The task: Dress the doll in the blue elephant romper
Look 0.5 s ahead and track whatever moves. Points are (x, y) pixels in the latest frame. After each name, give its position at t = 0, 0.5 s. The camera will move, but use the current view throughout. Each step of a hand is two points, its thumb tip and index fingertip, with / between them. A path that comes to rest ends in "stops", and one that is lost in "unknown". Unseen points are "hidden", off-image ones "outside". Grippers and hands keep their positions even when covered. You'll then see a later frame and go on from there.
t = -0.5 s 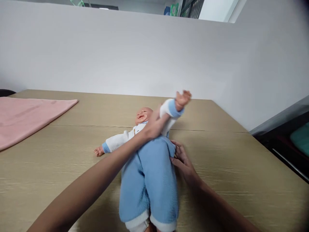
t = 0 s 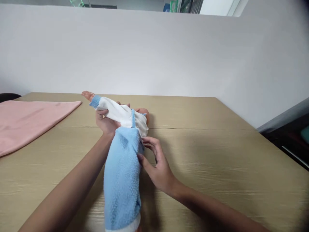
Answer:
baby doll in blue elephant romper: (127, 150) (120, 148)
right hand: (139, 155)/(142, 139) (130, 139)/(134, 139)

